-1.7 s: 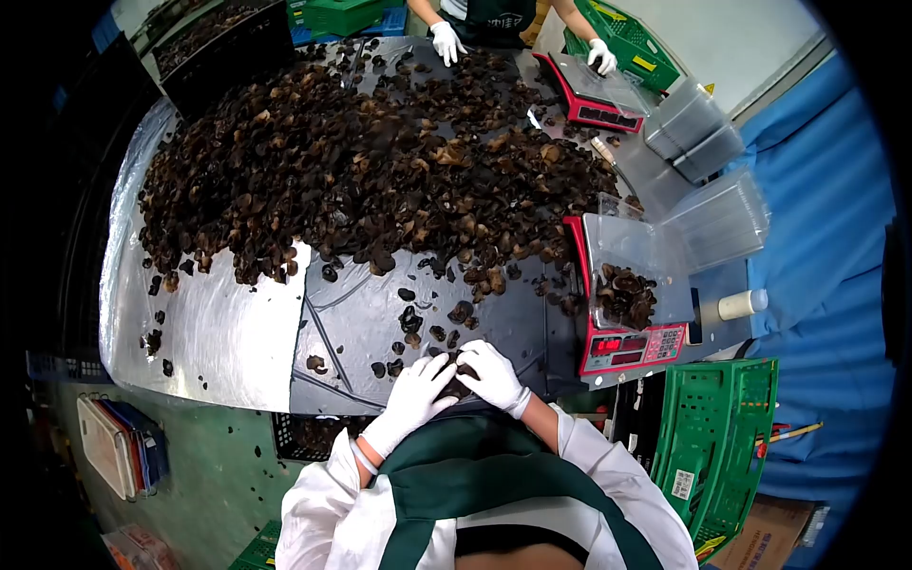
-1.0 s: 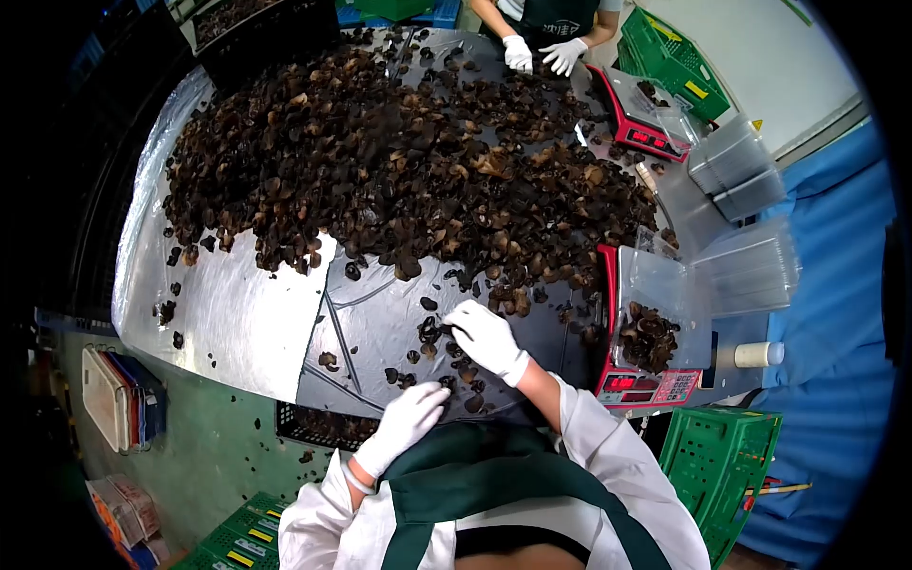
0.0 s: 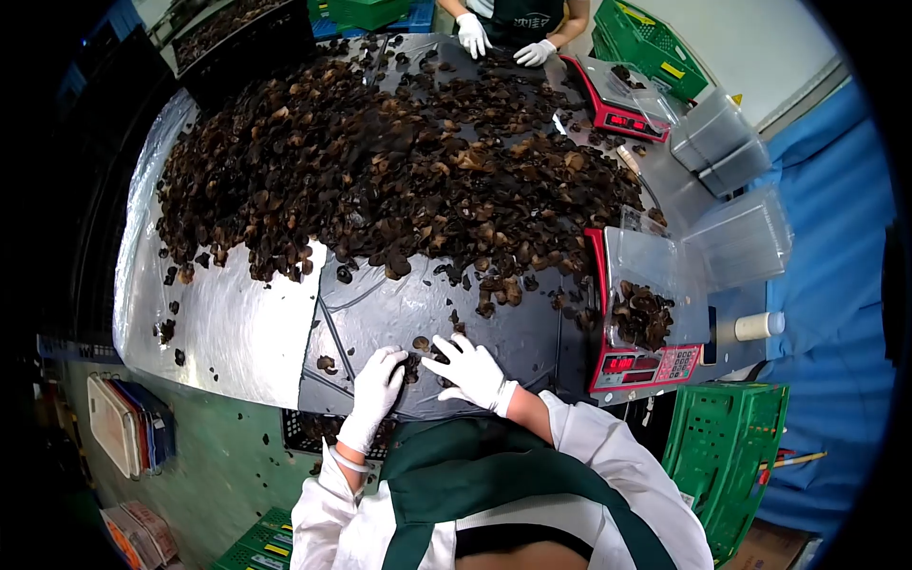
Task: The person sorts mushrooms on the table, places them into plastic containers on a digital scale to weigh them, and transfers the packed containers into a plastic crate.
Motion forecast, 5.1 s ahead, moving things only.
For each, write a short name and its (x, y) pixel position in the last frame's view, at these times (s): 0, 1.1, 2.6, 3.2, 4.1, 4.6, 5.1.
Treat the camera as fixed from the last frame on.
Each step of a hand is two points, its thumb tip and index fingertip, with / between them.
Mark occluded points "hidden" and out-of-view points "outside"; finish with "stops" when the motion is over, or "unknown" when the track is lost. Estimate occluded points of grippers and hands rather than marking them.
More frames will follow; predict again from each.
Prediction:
clear plastic clamshell container: (641, 295) (641, 290) (642, 286) (629, 317) (789, 402) (712, 472) (723, 456)
small handful of dark mushrooms: (425, 370) (655, 303) hidden hidden hidden hidden hidden
left hand: (403, 371)/(405, 355) (637, 284)/(641, 274) (608, 323)/(602, 304) (605, 347)/(602, 335) (624, 318)/(631, 301) (633, 329)/(632, 317) (616, 335)/(619, 328)
right hand: (444, 396)/(425, 358) (675, 308)/(675, 296) (714, 286)/(704, 271) (667, 354)/(658, 357) (785, 425)/(812, 416) (733, 468)/(727, 467) (720, 471)/(722, 470)

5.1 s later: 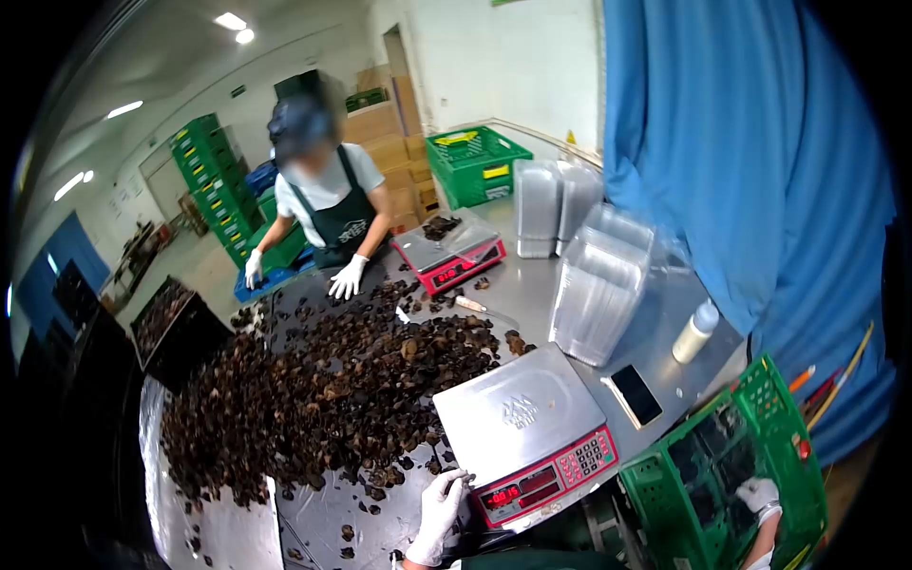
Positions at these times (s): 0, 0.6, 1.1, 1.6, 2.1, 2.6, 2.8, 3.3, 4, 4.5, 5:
clear plastic clamshell container: hidden (600, 275) (647, 210) (504, 427) (495, 433) stops
left hand: (462, 481)/(466, 473) (412, 530)/(413, 522) (373, 552)/(373, 544) (325, 539)/(324, 532) (375, 503)/(369, 485) (371, 477)/(362, 463) (377, 492)/(374, 483) (387, 507)/(390, 493) (391, 505)/(389, 498) (400, 481)/(399, 472) (357, 502)/(369, 502)
right hand: (738, 495)/(745, 489) (603, 294)/(612, 283) (643, 243)/(645, 253) (515, 486)/(518, 469) (386, 481)/(373, 459) (373, 461)/(378, 455) (383, 458)/(385, 454) (397, 456)/(396, 454) (408, 508)/(405, 500) (443, 486)/(436, 470) (376, 514)/(372, 496)

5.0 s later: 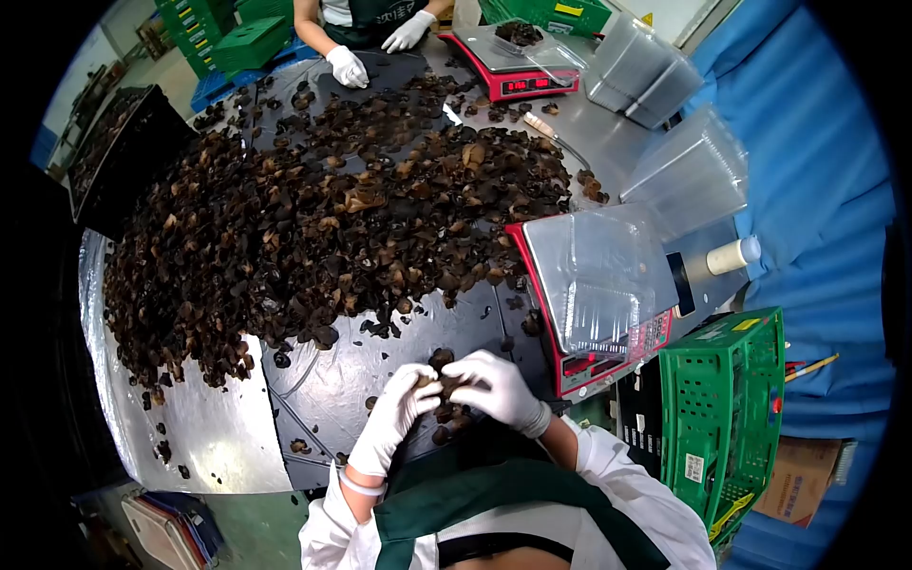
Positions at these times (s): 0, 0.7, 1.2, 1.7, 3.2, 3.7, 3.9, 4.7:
handful of dark mushrooms: hidden hidden hidden hidden (419, 392) (421, 401) (422, 404) (448, 407)
left hand: (410, 373)/(425, 371) (325, 463)/(313, 444) (374, 274)/(359, 238) (397, 361)/(394, 344) (391, 374)/(385, 361) (370, 411)/(364, 402) (401, 405)/(384, 382) (396, 471)/(369, 433)
right hand: (456, 393)/(451, 367) (435, 351)/(431, 327) (398, 272)/(386, 223) (426, 353)/(409, 327) (426, 369)/(418, 357) (454, 378)/(450, 358) (428, 410)/(404, 378) (483, 353)/(478, 320)

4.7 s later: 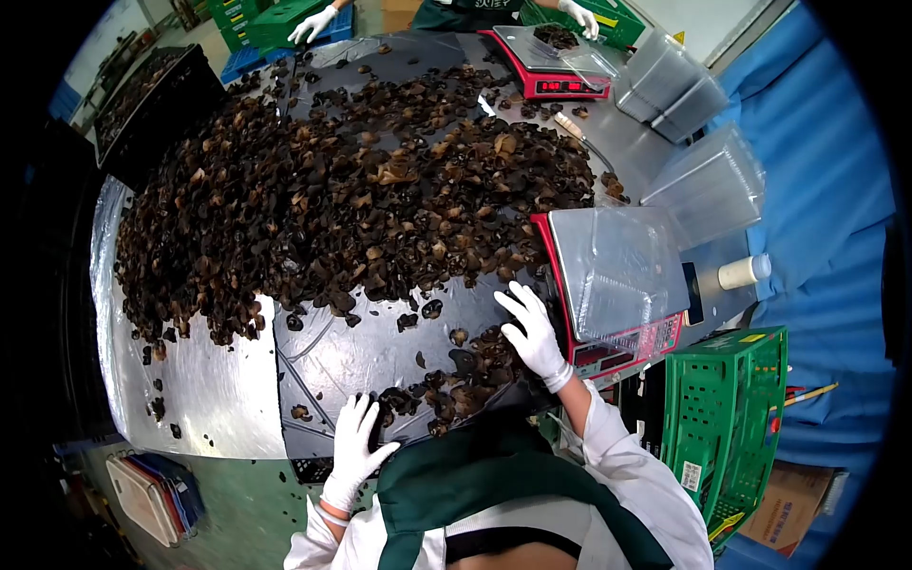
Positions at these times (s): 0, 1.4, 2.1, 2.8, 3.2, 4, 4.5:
handful of dark mushrooms: (459, 382) (459, 382) (461, 387) (466, 381) (449, 390) (455, 383) (450, 355)
left hand: (397, 446)/(376, 404) (327, 461)/(312, 441) (446, 413)/(437, 360) (371, 462)/(387, 429) (408, 442)/(383, 392) (443, 401)/(446, 375) (389, 335)/(409, 323)
right hand: (499, 333)/(499, 299) (492, 341)/(494, 306) (472, 361)/(474, 345) (510, 324)/(506, 294) (474, 410)/(470, 351) (462, 389)/(446, 368) (482, 329)/(473, 312)

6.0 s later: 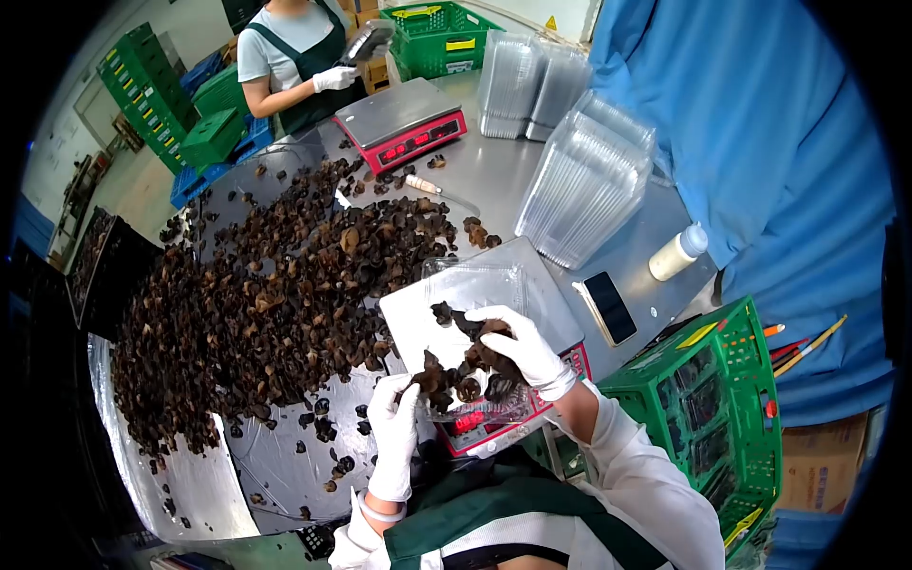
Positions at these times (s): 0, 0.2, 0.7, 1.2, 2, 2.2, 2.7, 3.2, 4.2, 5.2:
handful of dark mushrooms: (470, 366) (471, 376) (459, 381) (471, 364) stops
left hand: (413, 387)/(412, 381) (415, 397)/(415, 388) (395, 400)/(399, 405) (281, 471)/(283, 469) (286, 508)/(279, 501) (344, 511)/(334, 493) (315, 480)/(316, 471) (310, 448)/(295, 423) (163, 456)/(151, 451) (142, 407)/(140, 405)
right hand: (483, 339)/(468, 318) (481, 363)/(462, 336) (481, 441)/(470, 399) (498, 364)/(498, 343) (384, 459)/(379, 439) (376, 469)/(375, 438) (323, 439)/(312, 425) (323, 418)/(304, 428) (294, 429)/(283, 396) (136, 318)/(140, 302)

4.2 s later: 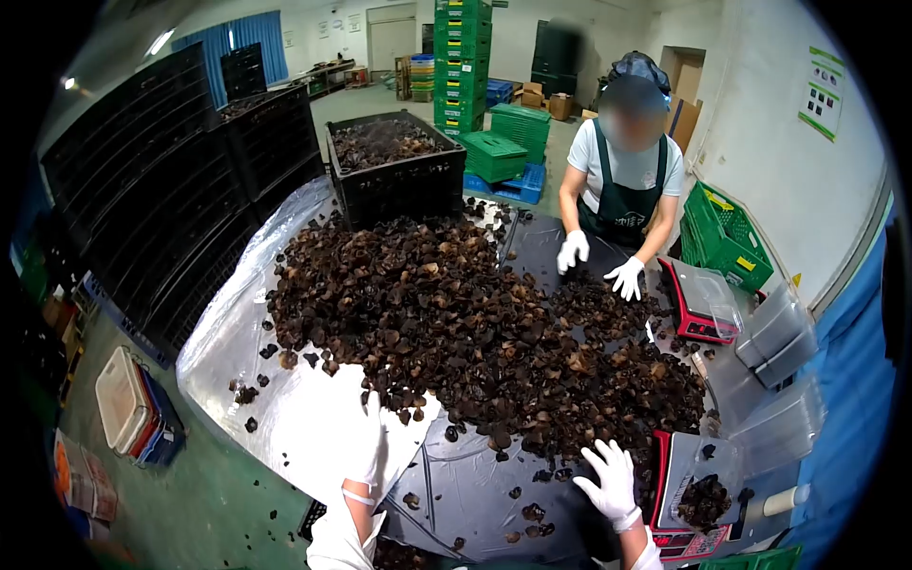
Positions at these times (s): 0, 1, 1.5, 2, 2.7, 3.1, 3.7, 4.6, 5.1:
large scoop of dark mushrooms: hidden (390, 286) (422, 294) (458, 316) (589, 344) (595, 353) hidden hidden hidden
left hand: (377, 395)/(357, 373) (322, 302)/(317, 297) (369, 296)/(358, 297) (422, 309)/(420, 303) (577, 343)/(569, 316) (587, 388)/(585, 354) (558, 482)/(576, 459) (493, 519)/(499, 500) (470, 516)/(471, 503)
right hand: (574, 482)/(587, 452) (422, 246)/(426, 236) (428, 260)/(427, 254) (462, 282)/(448, 280) (592, 320)/(579, 308) (594, 374)/(605, 344) (581, 487)/(585, 456) (564, 522)/(569, 495) (582, 534)/(583, 522)

